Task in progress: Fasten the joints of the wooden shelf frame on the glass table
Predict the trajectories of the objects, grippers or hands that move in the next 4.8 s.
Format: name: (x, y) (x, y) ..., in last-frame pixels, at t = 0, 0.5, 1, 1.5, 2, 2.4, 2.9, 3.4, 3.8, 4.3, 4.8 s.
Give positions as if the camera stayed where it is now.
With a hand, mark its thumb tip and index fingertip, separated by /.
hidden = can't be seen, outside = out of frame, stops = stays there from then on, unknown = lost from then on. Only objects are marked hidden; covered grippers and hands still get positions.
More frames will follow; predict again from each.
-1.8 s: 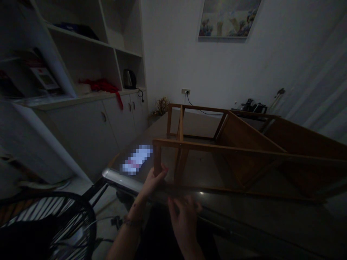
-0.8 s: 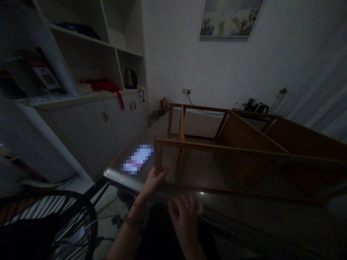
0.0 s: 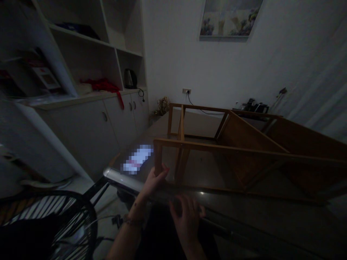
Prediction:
right hand: (175, 200)/(176, 197) (176, 201)/(177, 198) (178, 202)/(174, 195) (177, 203)/(173, 194) (175, 203)/(171, 193) (177, 201)/(172, 194) (177, 201)/(171, 198) (176, 200)/(173, 198) (175, 202)/(166, 196) (173, 201)/(167, 197) (175, 199)/(177, 206)

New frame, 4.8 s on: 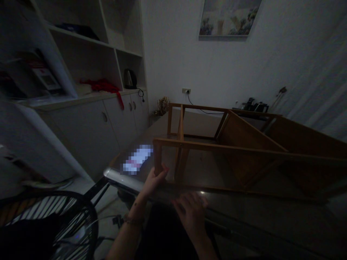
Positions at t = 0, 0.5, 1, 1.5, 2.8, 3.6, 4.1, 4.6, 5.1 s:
right hand: (175, 199)/(177, 205) (173, 198)/(173, 201) (172, 199)/(167, 197) (171, 203)/(165, 198) (170, 201)/(169, 202) (170, 201)/(169, 202) (170, 199)/(170, 202) (170, 201)/(169, 203) (171, 198)/(173, 201)

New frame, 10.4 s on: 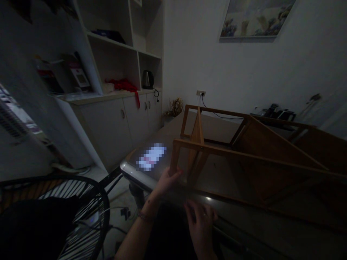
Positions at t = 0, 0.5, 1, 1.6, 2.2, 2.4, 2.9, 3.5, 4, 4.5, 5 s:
right hand: (188, 208)/(187, 203) (189, 206)/(188, 199) (188, 204)/(182, 199) (188, 206)/(181, 197) (184, 204)/(182, 202) (183, 204)/(183, 204) (180, 202)/(183, 206) (179, 203)/(180, 204) stops

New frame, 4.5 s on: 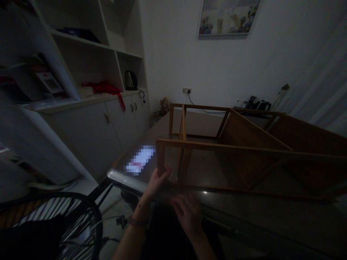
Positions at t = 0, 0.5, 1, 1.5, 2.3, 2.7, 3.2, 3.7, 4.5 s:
right hand: (174, 201)/(172, 201) (173, 200)/(172, 201) (172, 200)/(172, 201) (173, 200)/(175, 200) (175, 199)/(174, 201) (175, 201)/(174, 199) (176, 202)/(173, 200) (177, 202)/(176, 198) (179, 200)/(175, 194)

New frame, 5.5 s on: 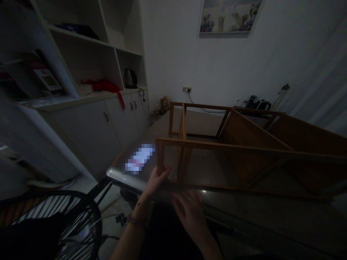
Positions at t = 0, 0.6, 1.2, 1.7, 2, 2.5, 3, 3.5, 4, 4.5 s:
right hand: (176, 200)/(171, 196) (174, 200)/(172, 199) (171, 200)/(172, 200) (171, 201)/(170, 199) (172, 200)/(172, 201) (172, 199)/(171, 199) (172, 198)/(179, 194) (172, 197)/(175, 202) stops

